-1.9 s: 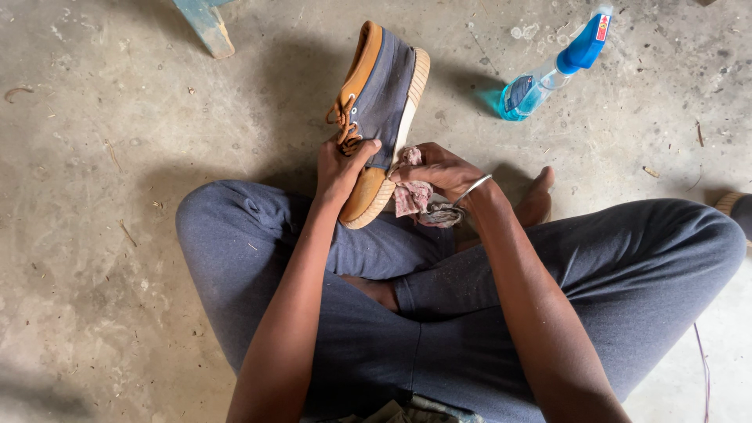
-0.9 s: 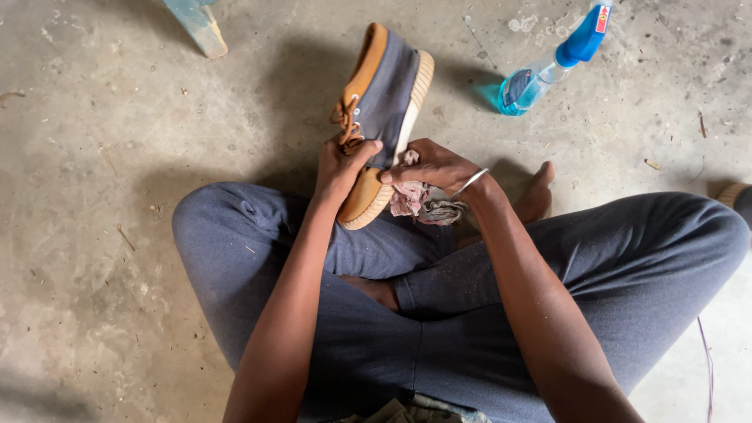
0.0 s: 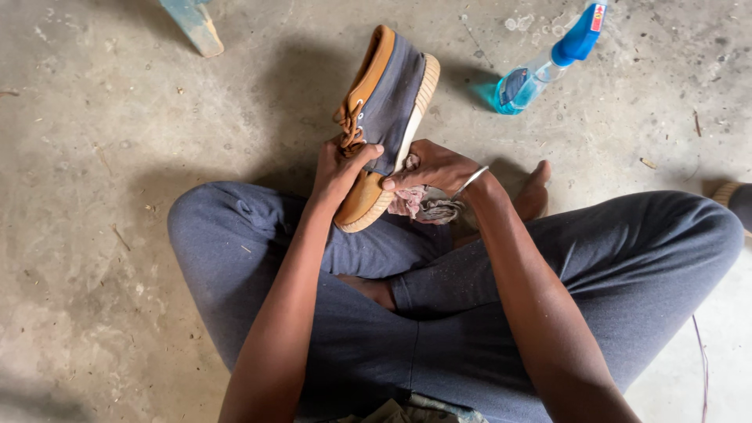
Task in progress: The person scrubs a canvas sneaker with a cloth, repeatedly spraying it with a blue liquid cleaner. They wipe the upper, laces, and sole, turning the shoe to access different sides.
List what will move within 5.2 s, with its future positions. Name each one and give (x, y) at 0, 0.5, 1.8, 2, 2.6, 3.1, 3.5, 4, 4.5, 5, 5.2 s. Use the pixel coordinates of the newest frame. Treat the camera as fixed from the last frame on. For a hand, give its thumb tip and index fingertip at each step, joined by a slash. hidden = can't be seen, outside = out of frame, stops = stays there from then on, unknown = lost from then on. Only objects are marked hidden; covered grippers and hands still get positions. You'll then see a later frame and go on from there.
navy and tan canvas sneaker: (385, 120) (371, 115) (351, 110) (350, 110) (352, 112) (364, 119) (371, 124) stops
crumpled pinkish cloth: (407, 195) (407, 190) (400, 178) (405, 178) (402, 175) (398, 175) (405, 170) (406, 166) (407, 168) (401, 167) (401, 166)
left hand: (377, 148)/(365, 156) (363, 139)/(360, 146) (346, 129)/(353, 127) (347, 129)/(355, 131) (348, 131)/(360, 131) (357, 135)/(370, 141) (366, 143)/(377, 147) (362, 147)/(368, 144) (367, 145)/(375, 144) (361, 143)/(367, 145) (365, 148)/(365, 142)
right hand: (386, 190)/(386, 179) (392, 176)/(383, 174) (380, 153)/(388, 147) (385, 149)/(385, 153) (384, 153)/(396, 138) (384, 138)/(396, 118) (401, 116)/(401, 126) (387, 148)/(400, 135) (408, 112)/(399, 140) (376, 166)/(385, 136) (388, 132)/(389, 135)

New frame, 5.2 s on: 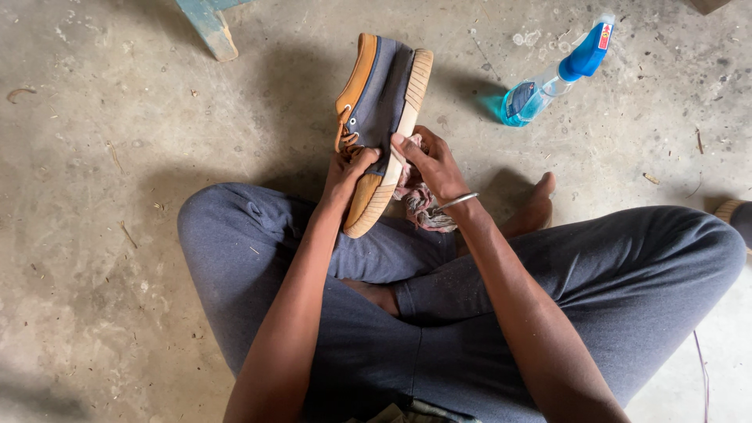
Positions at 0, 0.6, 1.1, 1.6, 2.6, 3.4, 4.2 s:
navy and tan canvas sneaker: (382, 127) (392, 131) (384, 130) (363, 129) (384, 131) (397, 132) (376, 125)
left hand: (375, 151)/(375, 145) (388, 154)/(387, 143) (381, 146)/(378, 133) (363, 137)/(364, 131) (380, 150)/(381, 135) (387, 159)/(395, 143) (373, 139)/(374, 136)
right hand: (399, 136)/(399, 139) (430, 110)/(416, 148) (406, 131)/(398, 138) (374, 177)/(387, 129) (407, 123)/(399, 133) (399, 152)/(405, 132) (386, 164)/(391, 140)

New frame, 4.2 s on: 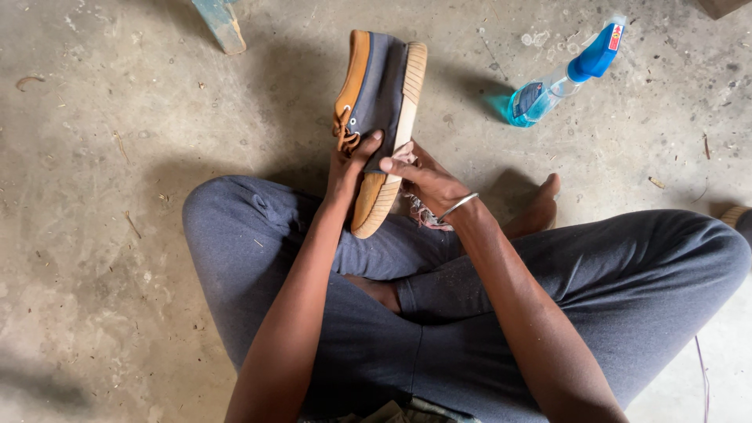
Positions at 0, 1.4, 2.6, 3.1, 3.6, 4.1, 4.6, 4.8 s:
navy and tan canvas sneaker: (380, 125) (385, 126) (372, 118) (342, 106) (389, 121) (368, 116) (403, 99) (410, 105)
crumpled pinkish cloth: (405, 159) (414, 162) (422, 163) stops
left hand: (376, 138)/(378, 135) (380, 141)/(382, 139) (360, 126)/(399, 133) (359, 130)/(340, 110) (389, 151)/(380, 130) (372, 139)/(365, 121) (296, 120)/(325, 93) (336, 125)/(356, 97)
right hand: (389, 164)/(394, 140) (414, 124)/(398, 140) (445, 113)/(426, 128) (415, 136)/(416, 114) (418, 134)/(418, 121) (392, 192)/(394, 118) (428, 150)/(413, 110) (426, 148)/(405, 147)

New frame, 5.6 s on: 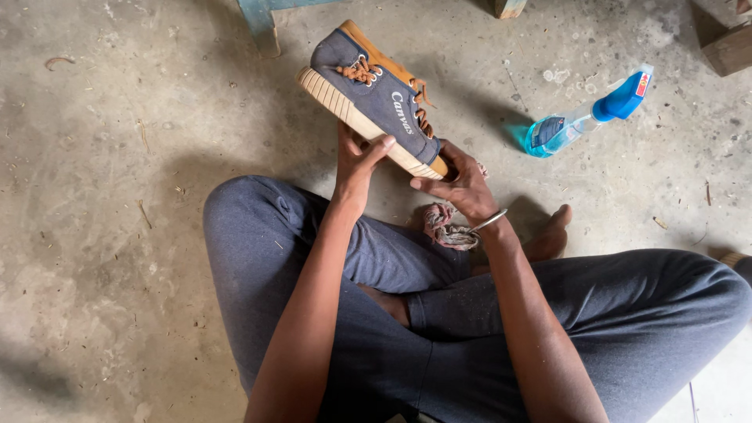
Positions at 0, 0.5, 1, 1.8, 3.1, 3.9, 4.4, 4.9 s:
navy and tan canvas sneaker: (378, 106) (396, 87) (430, 146) (397, 133) (401, 142) (411, 147) (405, 141) (400, 142)
crumpled pinkish cloth: (476, 169) (476, 169) (476, 169) (476, 169) (476, 169) (476, 169) (476, 169) (470, 245)
blue spray bottle: (584, 120) (584, 120) (584, 120) (584, 120) (474, 175) (479, 166) (598, 127) (601, 120)
left hand: (387, 142)/(356, 110) (330, 119)/(380, 109) (396, 179)/(404, 147) (387, 139)/(381, 135) (391, 144)/(387, 138) (399, 148)/(395, 147) (393, 143)/(390, 139) (391, 141)/(390, 138)
right hand: (412, 186)/(420, 151) (464, 132)/(477, 108) (473, 134)/(495, 103) (506, 185)/(523, 186) (448, 171)/(455, 157) (460, 148)/(468, 138) (603, 106)/(629, 100) (488, 226)/(500, 214)

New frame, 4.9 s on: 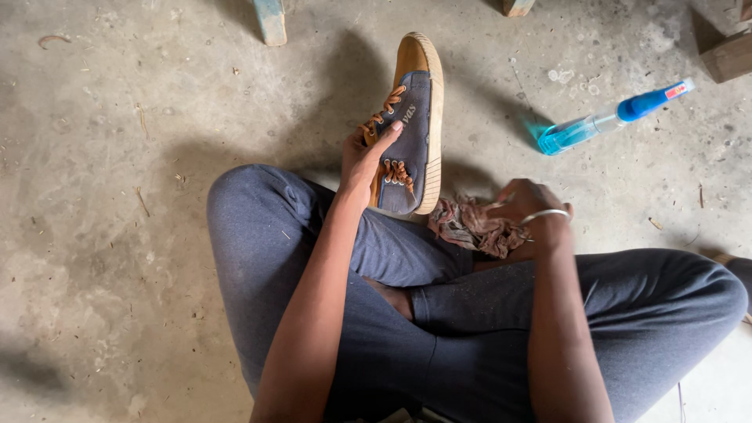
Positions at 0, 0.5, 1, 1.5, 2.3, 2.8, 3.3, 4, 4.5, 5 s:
navy and tan canvas sneaker: (407, 129) (420, 138) (425, 145) (425, 151) (410, 132) (406, 133) (400, 130) (403, 129) (410, 135) (416, 138)
crumpled pinkish cloth: (491, 226) (475, 145) (515, 124) (470, 128) (484, 147) (476, 152) (470, 154) (466, 155) (476, 144) (498, 133)
left hand: (398, 128)/(396, 125) (409, 138)/(404, 135) (414, 140)/(408, 138) (417, 146)/(415, 144) (400, 127)/(394, 132) (394, 128)/(390, 134) (388, 121)/(394, 124) (407, 135)/(402, 121) (413, 141)/(411, 131) (415, 140)/(412, 130)
right hand: (489, 218)/(501, 207) (450, 146)/(454, 135) (451, 131)/(466, 124) (447, 135)/(460, 131) (433, 166)/(441, 154) (436, 160)/(441, 154) (441, 158)/(441, 158) (450, 157)/(450, 153) (440, 153)/(445, 149) (455, 138)/(452, 135)

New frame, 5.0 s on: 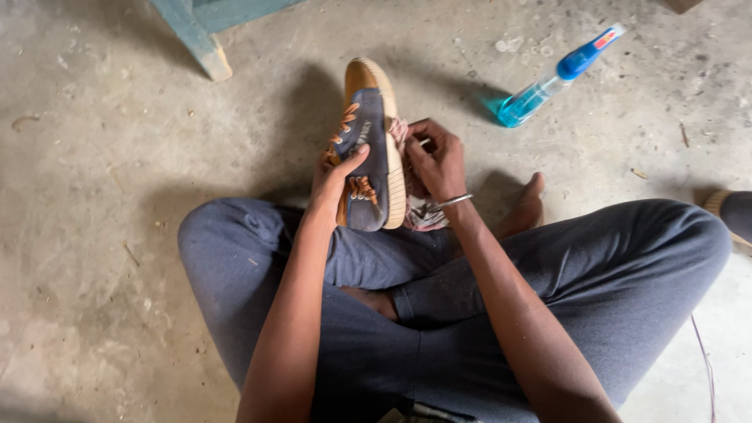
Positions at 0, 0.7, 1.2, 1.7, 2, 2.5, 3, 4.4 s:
navy and tan canvas sneaker: (369, 147) (356, 142) (358, 148) (370, 154) (351, 143) (366, 151) (370, 151) (380, 161)
crumpled pinkish cloth: (403, 143) (394, 161) (388, 164) (397, 147) (381, 165) (393, 155) (374, 172) (398, 134)
left hand: (367, 149)/(365, 139) (353, 136)/(354, 130) (359, 147)/(359, 138) (368, 154)/(370, 146) (348, 145)/(355, 142) (362, 154)/(367, 147) (367, 149)/(369, 145) (374, 156)/(370, 151)
right hand: (409, 139)/(406, 136) (393, 156)/(397, 158) (392, 162)/(391, 152) (394, 132)/(397, 121) (388, 170)/(383, 150) (400, 153)/(396, 141) (387, 181)/(382, 172) (407, 137)/(410, 127)

